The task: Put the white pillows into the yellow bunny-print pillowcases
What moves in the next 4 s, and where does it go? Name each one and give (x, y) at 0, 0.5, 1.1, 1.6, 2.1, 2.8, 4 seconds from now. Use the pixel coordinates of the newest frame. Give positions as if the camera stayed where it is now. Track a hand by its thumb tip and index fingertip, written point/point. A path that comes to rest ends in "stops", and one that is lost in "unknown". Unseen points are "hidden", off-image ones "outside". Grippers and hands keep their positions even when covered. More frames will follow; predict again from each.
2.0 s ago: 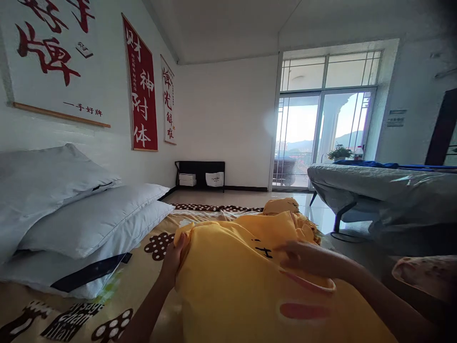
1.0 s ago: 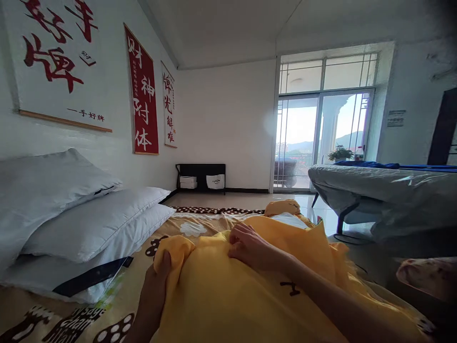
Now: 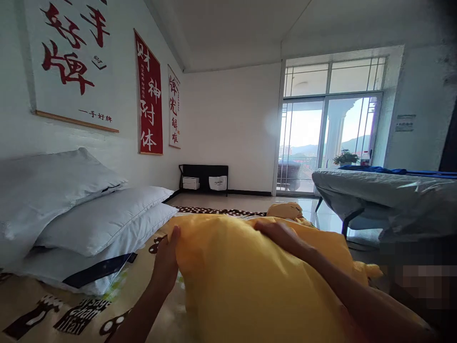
yellow bunny-print pillowcase: (264, 276) (260, 279) (264, 272) (261, 283) (261, 281) (272, 290) (268, 286)
left hand: (181, 227)/(186, 231) (181, 231)/(177, 225) (216, 257)/(213, 270) (190, 259)/(188, 249) (205, 246)/(205, 256) (215, 254)/(215, 260) unknown
right hand: (264, 226)/(260, 231) (269, 225)/(266, 228) (286, 215)/(277, 215) (253, 252)/(254, 257) (246, 251)/(243, 244) (218, 281)/(218, 268) (253, 314)/(245, 296)

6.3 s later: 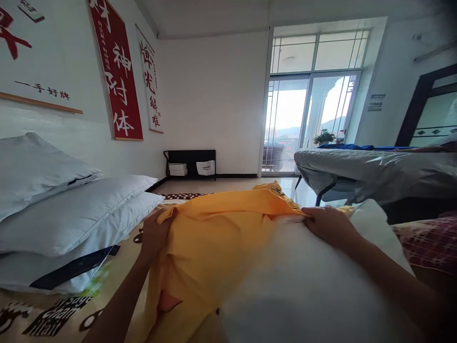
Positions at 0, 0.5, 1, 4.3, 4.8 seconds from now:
yellow bunny-print pillowcase: (211, 248) (207, 252) (207, 248) (221, 263) (209, 258)
left hand: (176, 208)/(173, 214) (181, 214)/(180, 221) (160, 246)/(160, 225) unknown

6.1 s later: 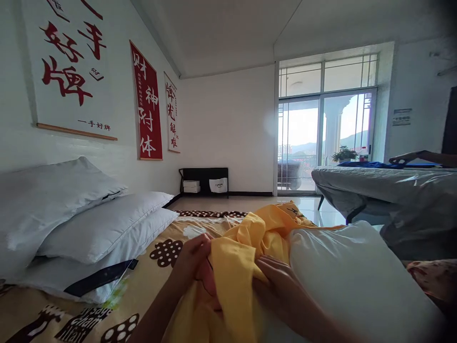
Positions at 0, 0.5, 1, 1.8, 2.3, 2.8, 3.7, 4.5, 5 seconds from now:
yellow bunny-print pillowcase: (232, 269) (240, 278) (225, 271) (223, 270) (231, 266) (231, 273) (229, 277) (218, 266) (218, 269)
left hand: (214, 241)/(208, 256) (228, 251)/(221, 257) (185, 253)/(182, 257) (201, 234)/(192, 244) (201, 229)/(199, 234) (207, 241)/(203, 243) (195, 269)/(197, 278) (195, 205)/(192, 211) (203, 197)/(198, 203)
right hand: (247, 273)/(249, 284) (255, 244)/(242, 226) (244, 240)/(245, 240) (248, 229)/(252, 234) (269, 239)/(266, 230) (213, 231)/(203, 228) (215, 212)/(230, 215) (218, 268)/(223, 262) (235, 296)/(242, 290)

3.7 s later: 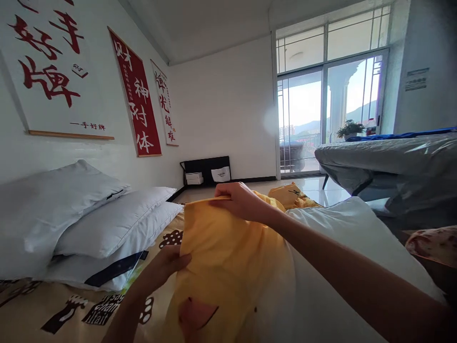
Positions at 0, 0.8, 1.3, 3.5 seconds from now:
yellow bunny-print pillowcase: (225, 262) (215, 253) (217, 255) (212, 276)
white pillow: (339, 272) (339, 272) (339, 272) (308, 268)
left hand: (193, 257)/(197, 266) (188, 197)/(186, 203) (197, 188)/(194, 195) unknown
right hand: (207, 201)/(223, 204) (215, 255)/(220, 248) (236, 278)/(242, 273) (256, 314)/(252, 318)

